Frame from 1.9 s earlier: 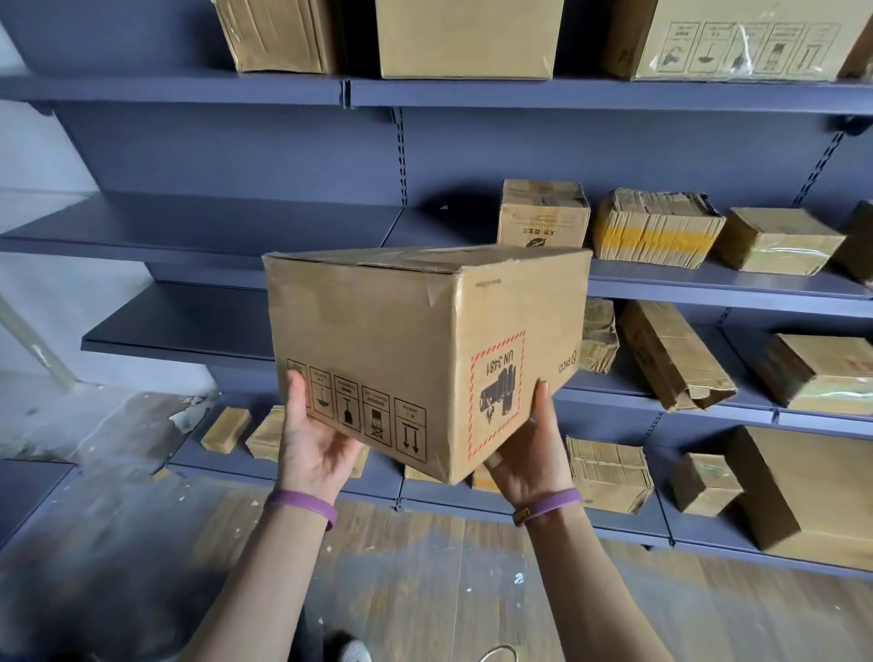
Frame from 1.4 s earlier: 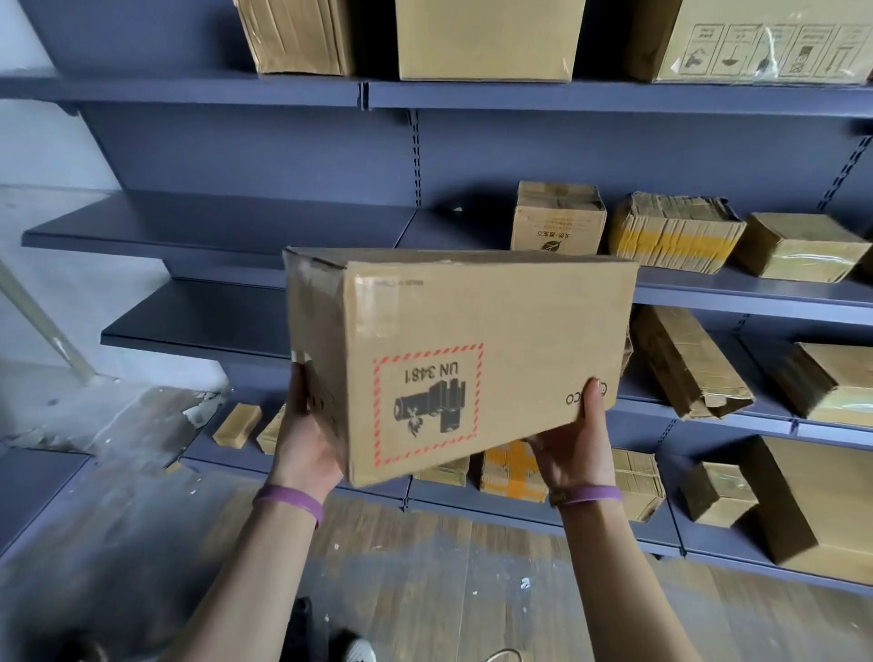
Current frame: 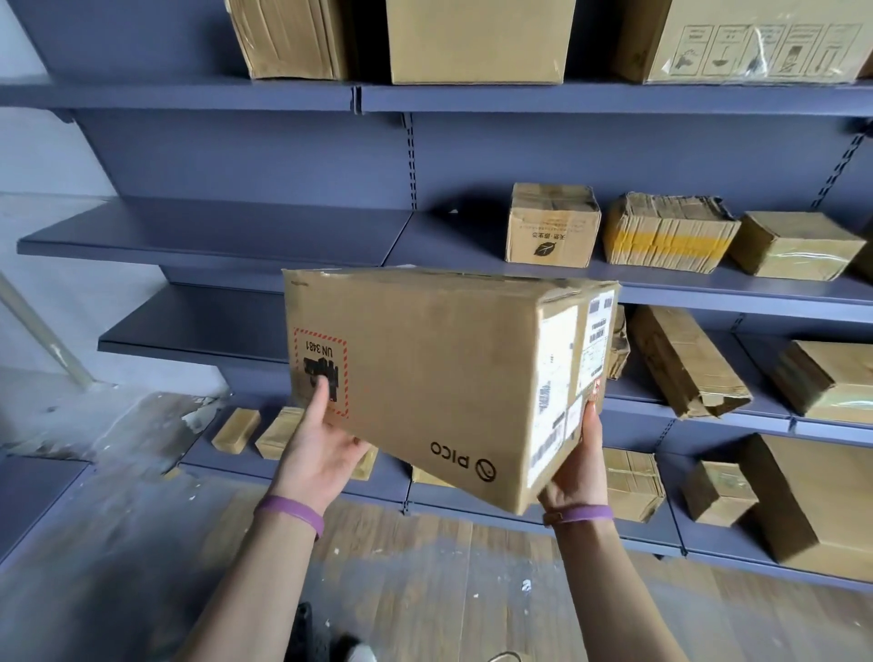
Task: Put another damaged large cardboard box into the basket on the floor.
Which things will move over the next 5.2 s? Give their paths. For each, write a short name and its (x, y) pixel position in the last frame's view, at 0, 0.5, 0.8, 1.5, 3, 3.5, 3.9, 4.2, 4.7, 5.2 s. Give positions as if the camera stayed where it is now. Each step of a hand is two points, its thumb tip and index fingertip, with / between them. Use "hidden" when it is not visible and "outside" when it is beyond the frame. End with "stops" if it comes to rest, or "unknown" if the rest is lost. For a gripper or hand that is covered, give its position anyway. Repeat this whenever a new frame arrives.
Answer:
large PICO cardboard box with shipping labels: (453, 382) (490, 369) (487, 366) (490, 368) outside outside outside outside outside outside
left hand: (329, 377)/(356, 366) (425, 374)/(404, 345) (423, 391)/(397, 341) (395, 362)/(409, 349) outside outside outside outside outside outside
right hand: (585, 393)/(542, 377) (560, 405)/(575, 397) (534, 406)/(566, 400) (631, 363)/(574, 374) outside outside outside outside unknown

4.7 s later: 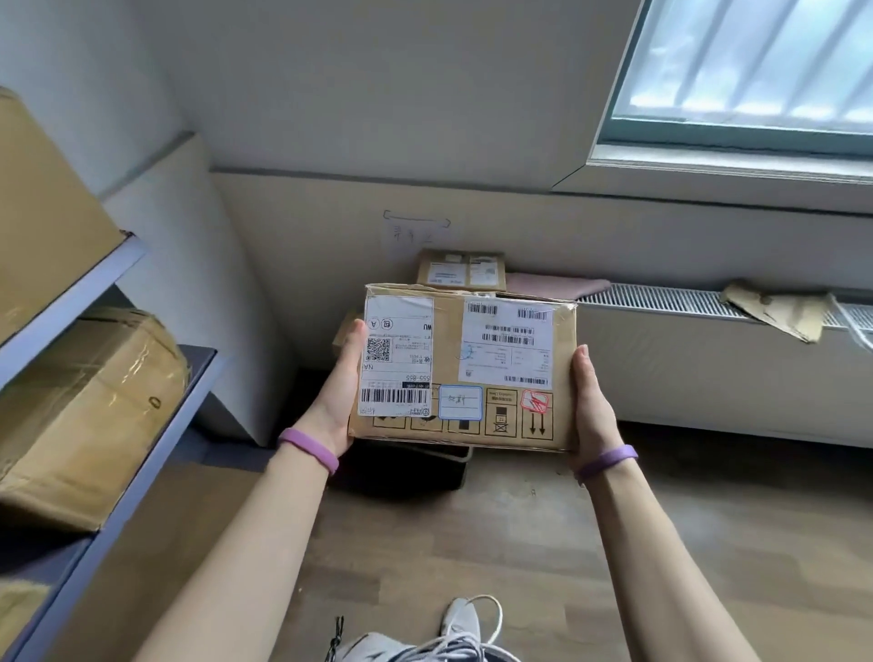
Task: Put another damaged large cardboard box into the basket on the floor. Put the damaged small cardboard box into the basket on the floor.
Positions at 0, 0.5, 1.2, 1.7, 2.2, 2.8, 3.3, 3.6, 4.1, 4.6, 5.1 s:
large PICO cardboard box with shipping labels: (465, 367) (482, 301) (465, 292) (455, 309) (457, 323) (459, 333) (461, 338) (462, 331) (462, 331) (462, 331) hidden
left hand: (364, 323)/(411, 339) (412, 268)/(440, 289) (419, 270)/(440, 285) (413, 290)/(432, 301) (416, 302)/(428, 316) (418, 312)/(428, 326) (420, 315)/(426, 327) (415, 290)/(414, 307) (368, 246)/(367, 259) (218, 322)/(214, 335) outside
right hand: (576, 348)/(529, 359) (562, 290)/(530, 308) (521, 290)/(502, 307) (505, 303)/(489, 319) (505, 320)/(489, 334) (503, 322)/(494, 344) (508, 337)/(512, 345) (506, 321)/(519, 326) (466, 250)/(472, 250) (321, 276)/(316, 272) outside

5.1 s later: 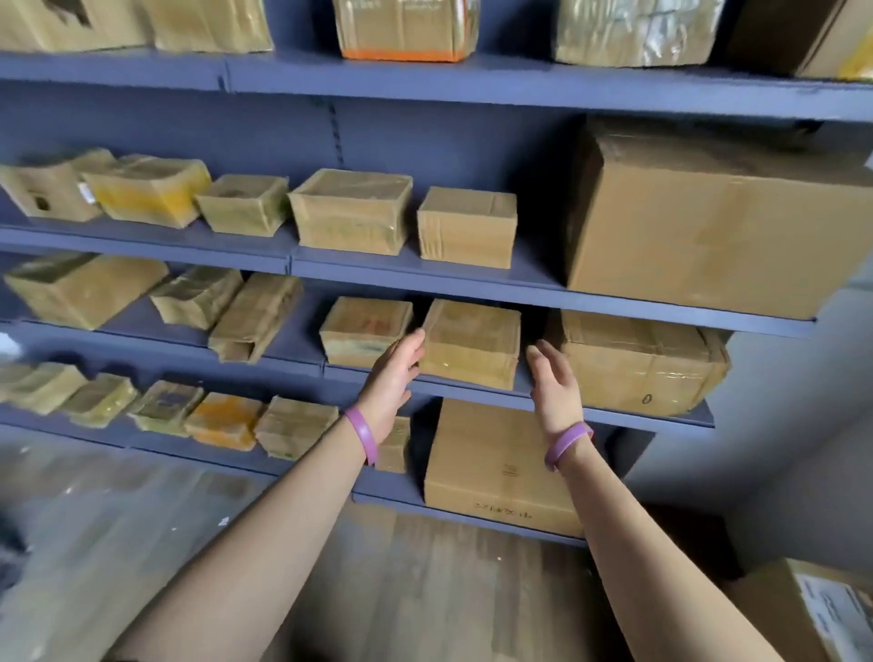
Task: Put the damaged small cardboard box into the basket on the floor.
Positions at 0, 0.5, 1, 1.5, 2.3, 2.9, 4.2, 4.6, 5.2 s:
creased oblong cardboard box with yellowish tape: (82, 287) (82, 287) (82, 287) (82, 287) (82, 287) (82, 287) (7, 293) outside outside
left hand: (421, 331)/(422, 329) (123, 307)/(149, 313) outside/(25, 275) outside/(21, 221) outside outside outside outside outside
right hand: (530, 350)/(536, 340) (238, 309)/(257, 301) (113, 259)/(130, 254) (83, 213)/(100, 212) (13, 286)/(31, 288) (40, 294)/(65, 296) outside outside outside/(29, 308)

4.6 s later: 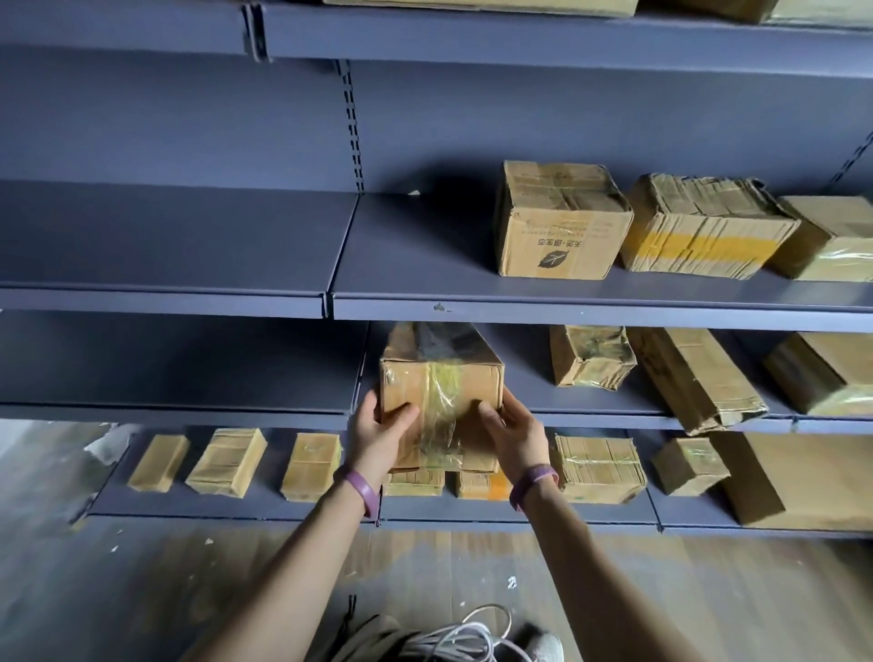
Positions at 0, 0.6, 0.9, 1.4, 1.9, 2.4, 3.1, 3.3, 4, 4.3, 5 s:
creased oblong cardboard box with yellowish tape: (441, 400) (432, 415) (437, 429) (445, 416) (401, 397) (408, 421) (418, 401) (405, 401) (407, 415) (436, 403) (419, 410)
left hand: (415, 406)/(401, 393) (357, 394)/(362, 387) (332, 401)/(349, 398) (324, 403)/(353, 421) (316, 427)/(320, 420) (302, 437)/(324, 440) (391, 432)/(374, 392) (371, 430)/(362, 390) (313, 430)/(353, 423) (318, 399)/(327, 386) (311, 400)/(331, 402)
right hand: (481, 401)/(480, 385) (507, 408)/(516, 409) (528, 411)/(522, 424) (530, 414)/(536, 422) (544, 414)/(506, 417) (532, 421)/(499, 423) (469, 427)/(467, 414) (443, 437)/(447, 418) (513, 418)/(498, 423) (517, 428)/(514, 419) (545, 407)/(516, 414)

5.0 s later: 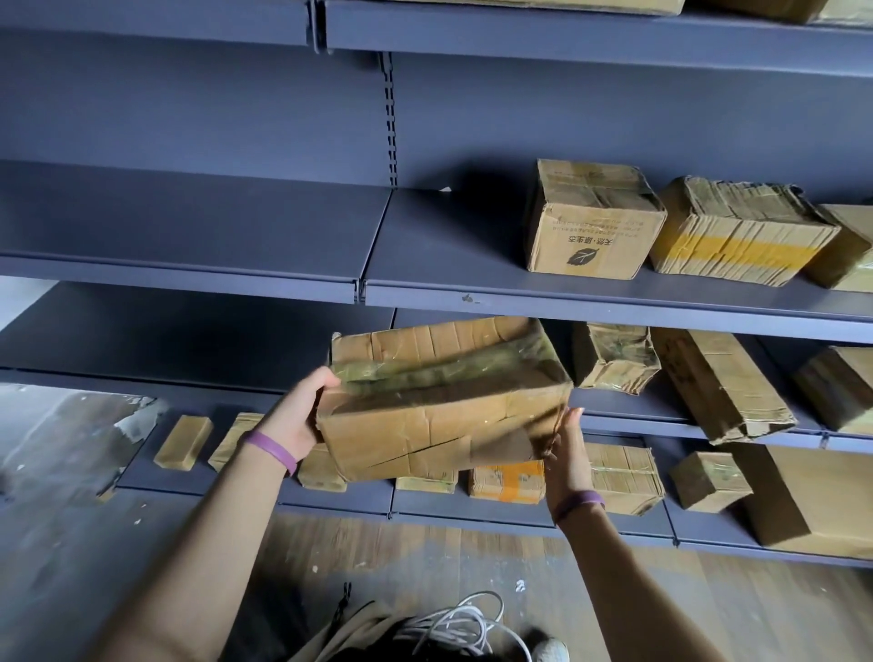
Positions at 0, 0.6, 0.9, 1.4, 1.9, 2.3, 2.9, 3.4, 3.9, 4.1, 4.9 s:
creased oblong cardboard box with yellowish tape: (443, 397) (435, 413) (432, 425) (428, 426) (439, 416) (437, 428) (432, 410) (451, 414) (581, 428) (681, 451) outside
left hand: (341, 379)/(360, 383) (334, 426)/(319, 420) (339, 393)/(340, 412) (340, 382)/(347, 391) (340, 447)/(331, 430) (322, 366)/(339, 393) (334, 417)/(338, 414) (359, 378)/(345, 387) (494, 359)/(460, 363) (593, 367)/(556, 377) outside
right hand: (569, 399)/(537, 407) (519, 391)/(534, 398) (512, 412)/(536, 411) (515, 414)/(507, 415) (518, 389)/(531, 405) (510, 438)/(522, 406) (538, 397)/(523, 405) (546, 418)/(542, 405) (687, 463)/(690, 449) (814, 508)/(813, 493) outside

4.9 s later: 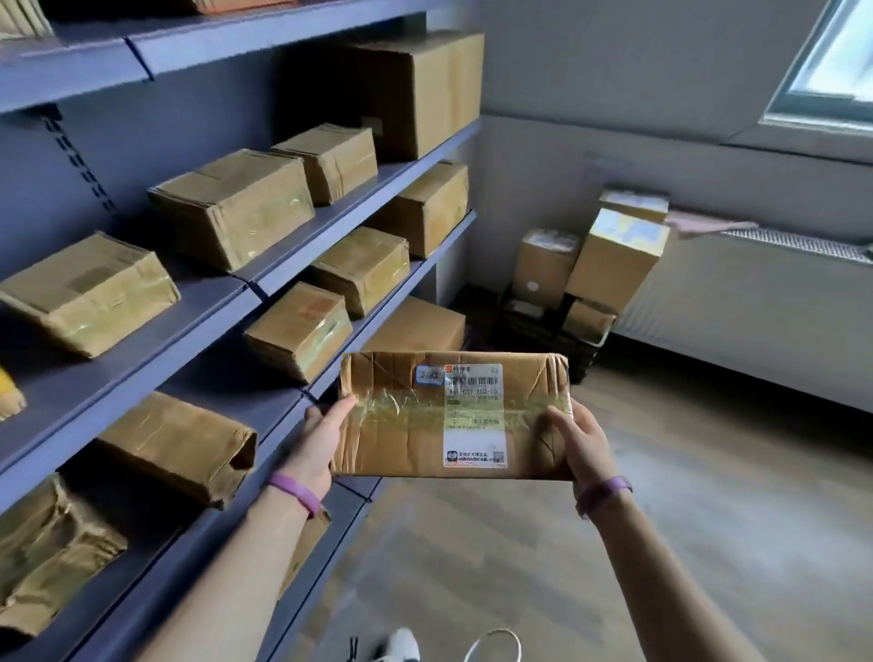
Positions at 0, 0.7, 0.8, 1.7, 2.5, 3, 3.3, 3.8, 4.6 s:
creased oblong cardboard box with yellowish tape: (454, 415) (516, 274) (521, 262) (550, 225) (524, 283) (522, 290) stops
left hand: (355, 389)/(345, 404) (457, 234)/(441, 260) (464, 222)/(446, 248) (512, 198)/(506, 208) (497, 260)/(494, 265) (501, 277)/(496, 274) (500, 278)/(496, 274) (505, 272)/(493, 268) (529, 189)/(521, 193)
right hand: (549, 409)/(540, 403) (581, 272)/(574, 264) (584, 259)/(579, 249) (595, 222)/(594, 224) (549, 279)/(556, 287) (547, 296)/(557, 295) (546, 295)/(557, 296) (543, 291)/(559, 294) (546, 188)/(554, 194)

